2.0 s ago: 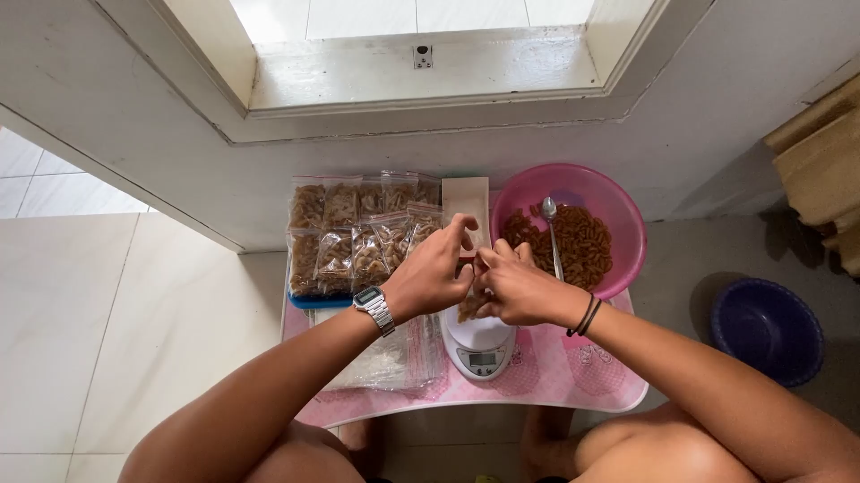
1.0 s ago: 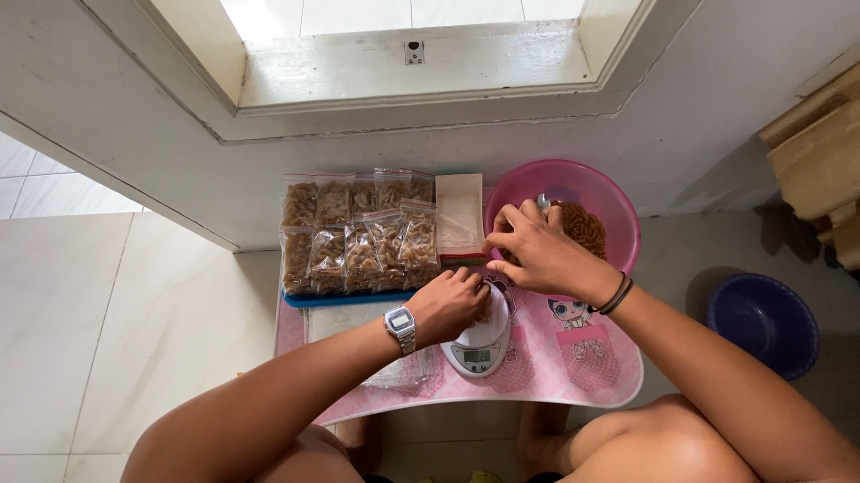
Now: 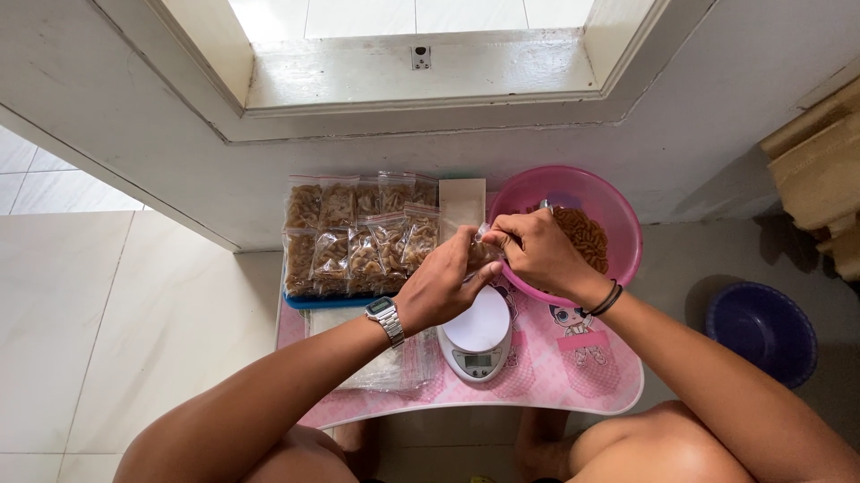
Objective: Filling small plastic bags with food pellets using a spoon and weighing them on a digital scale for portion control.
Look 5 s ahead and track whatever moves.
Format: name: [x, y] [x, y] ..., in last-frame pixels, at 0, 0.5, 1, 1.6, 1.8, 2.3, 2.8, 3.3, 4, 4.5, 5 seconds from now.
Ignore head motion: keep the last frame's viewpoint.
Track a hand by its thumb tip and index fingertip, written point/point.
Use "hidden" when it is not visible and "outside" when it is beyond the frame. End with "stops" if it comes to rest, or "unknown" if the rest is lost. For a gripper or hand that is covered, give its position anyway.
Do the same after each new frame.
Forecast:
long metal spoon: [546, 207] [546, 207] [546, 207] [538, 232] [547, 216] [550, 200] [534, 205] [546, 201] [539, 211] [534, 209] [549, 201]
right hand: [486, 228]/[498, 252] [513, 197]/[518, 241] [525, 230]/[534, 228] [556, 259]/[569, 253] [563, 213]/[566, 213] [566, 165]/[558, 183] [553, 171]/[550, 191] [570, 163]/[566, 181] [546, 182]/[542, 200] [551, 175]/[549, 193] [577, 160]/[574, 180]

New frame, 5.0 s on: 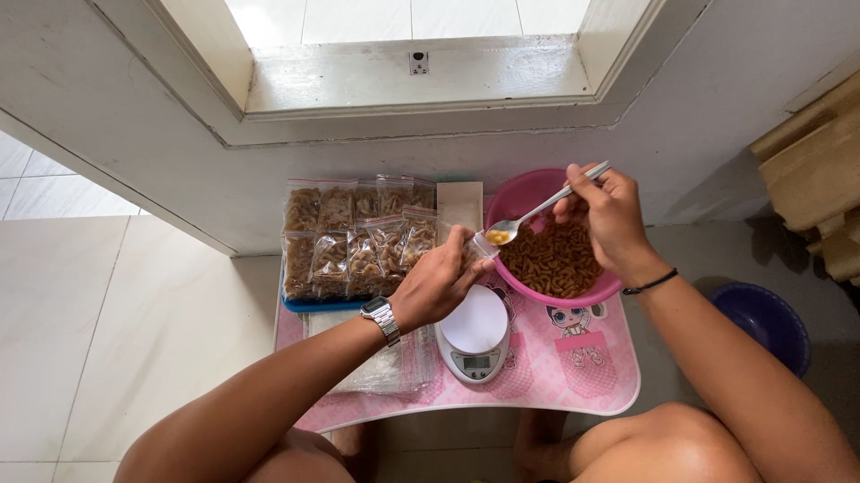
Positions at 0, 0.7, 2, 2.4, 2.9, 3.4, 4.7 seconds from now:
small zip bag of brown pellets: [474, 252] [473, 263] [471, 252] [476, 254] [481, 262] [470, 298] [480, 314]
long metal spoon: [547, 204] [543, 249] [539, 223] stops
left hand: [492, 263]/[475, 244] [468, 244]/[470, 247] [490, 257]/[475, 242] [467, 277]/[473, 239] [476, 277]/[465, 263] [466, 271]/[469, 240] [472, 326]/[468, 301]
right hand: [572, 164]/[569, 183] [534, 265]/[531, 262] [494, 245]/[492, 246] [484, 252]/[482, 227] [492, 279]/[491, 271] [479, 312]/[483, 305] [492, 277]/[491, 265]

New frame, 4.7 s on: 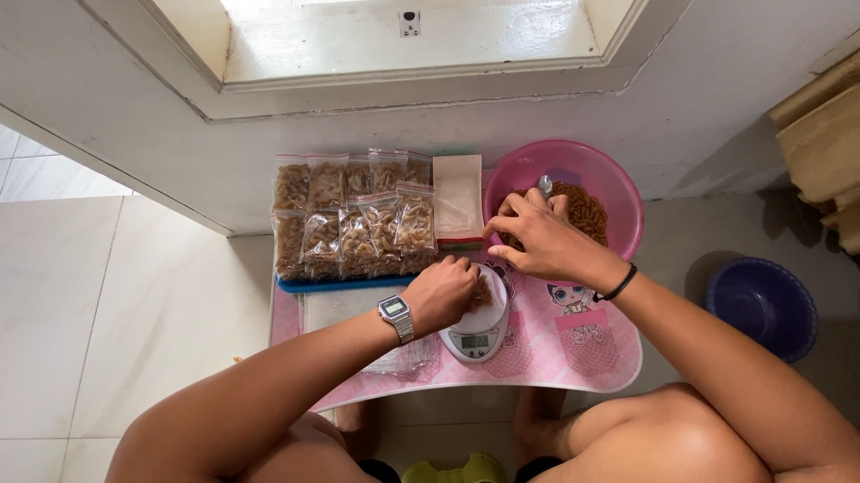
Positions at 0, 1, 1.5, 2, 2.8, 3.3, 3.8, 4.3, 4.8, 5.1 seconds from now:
small zip bag of brown pellets: [480, 291] [475, 245] [480, 246] [477, 244] [470, 241] [466, 237] stops
long metal spoon: [546, 190] [546, 190] [546, 190] [537, 205] [542, 167] [508, 193] [521, 185] [570, 160] [515, 187] [519, 186]
left hand: [471, 303]/[467, 277] [496, 259]/[477, 239] [499, 267]/[476, 243] [497, 262]/[478, 237] [493, 260]/[469, 231] [490, 248]/[464, 228] [494, 249]/[466, 224] stops
right hand: [490, 253]/[490, 241] [480, 229]/[495, 242] [505, 196]/[520, 219] [556, 218]/[551, 229] [579, 146]/[566, 158] [538, 175]/[527, 183] [563, 156]/[554, 162] [610, 129]/[597, 142] [539, 166]/[529, 178] [546, 161]/[537, 174]

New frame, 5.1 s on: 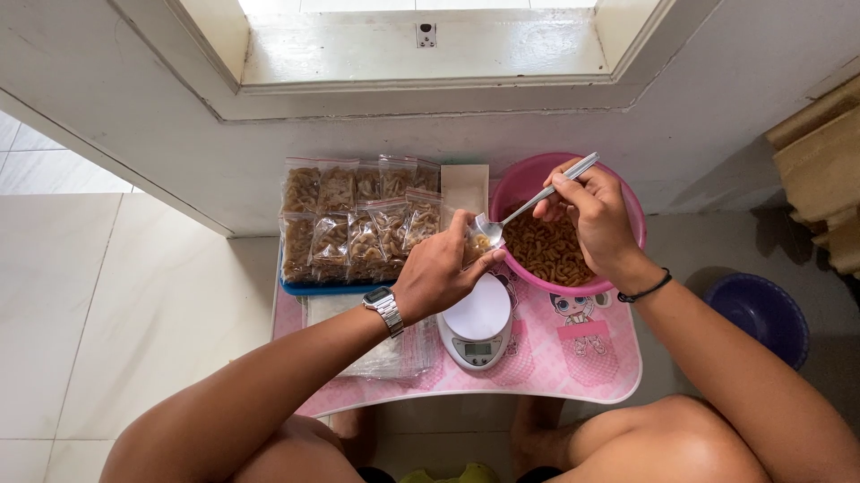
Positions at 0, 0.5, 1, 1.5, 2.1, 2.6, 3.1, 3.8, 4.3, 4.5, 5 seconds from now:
small zip bag of brown pellets: [477, 241] [478, 242] [480, 244] [483, 262] [483, 264] [480, 248] [480, 259] [484, 255] [475, 295] stops
long metal spoon: [540, 196] [565, 183] [546, 215] [545, 204] stops
left hand: [504, 257]/[477, 228] [505, 260]/[477, 230] [471, 224]/[483, 233] [485, 242]/[487, 253] [485, 240]/[486, 251] [484, 233]/[485, 228] [487, 276]/[493, 235] [479, 266]/[469, 252] [480, 250]/[473, 236] stops
right hand: [556, 174]/[546, 185] [593, 157]/[584, 164] [582, 250]/[550, 243] [518, 235]/[504, 235] [493, 247]/[497, 251] [498, 231]/[498, 234] [487, 277]/[478, 242] [484, 276]/[488, 262] [478, 307]/[483, 286] [476, 294]/[480, 276] [483, 292]/[490, 276]

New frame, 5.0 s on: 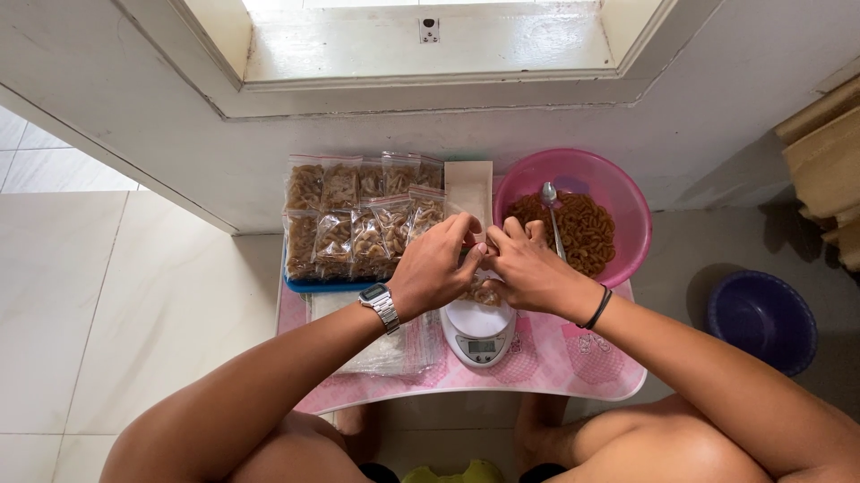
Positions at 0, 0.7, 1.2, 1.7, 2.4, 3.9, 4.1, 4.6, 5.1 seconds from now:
small zip bag of brown pellets: [485, 291] [488, 262] [491, 250] [482, 216] [372, 175] [374, 182] stops
empty clear zip bag: hidden hidden hidden hidden hidden hidden [476, 211] [470, 214] [499, 219]
left hand: [482, 248]/[478, 235] [489, 258]/[484, 250] [498, 263]/[482, 254] [476, 248]/[463, 243] [454, 306]/[440, 307] [457, 306]/[439, 308] [459, 306]/[442, 307] [476, 274]/[474, 260] [509, 226]/[505, 226]
right hand: [488, 289]/[494, 273] [502, 282]/[484, 252] [501, 216]/[501, 197] [486, 225]/[493, 237] [375, 169]/[388, 191] [464, 183]/[471, 180] [472, 211]/[477, 206] [477, 208]/[481, 215] [511, 224]/[507, 215]

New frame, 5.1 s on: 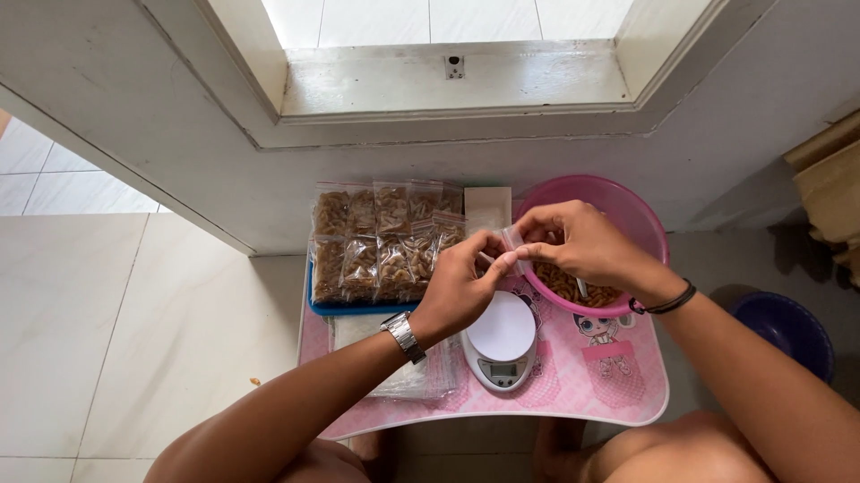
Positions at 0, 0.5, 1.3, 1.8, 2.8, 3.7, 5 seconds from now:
long metal spoon: [579, 279] [579, 279] [579, 279] [579, 279] [579, 279] [558, 243] [581, 244]
empty clear zip bag: [507, 248] [516, 251] [516, 257] [506, 261] [512, 276] [500, 274] [502, 285]
left hand: [517, 255]/[512, 255] [530, 245]/[530, 250] [505, 257]/[501, 266] [505, 262]/[497, 273] [518, 298]/[523, 255] [518, 289]/[512, 255] [522, 300]/[504, 272]
right hand: [518, 253]/[513, 244] [530, 257]/[529, 251] [539, 249]/[531, 253] [517, 269]/[511, 270] [518, 281]/[521, 283] [567, 270]/[578, 274] [613, 240]/[594, 239]

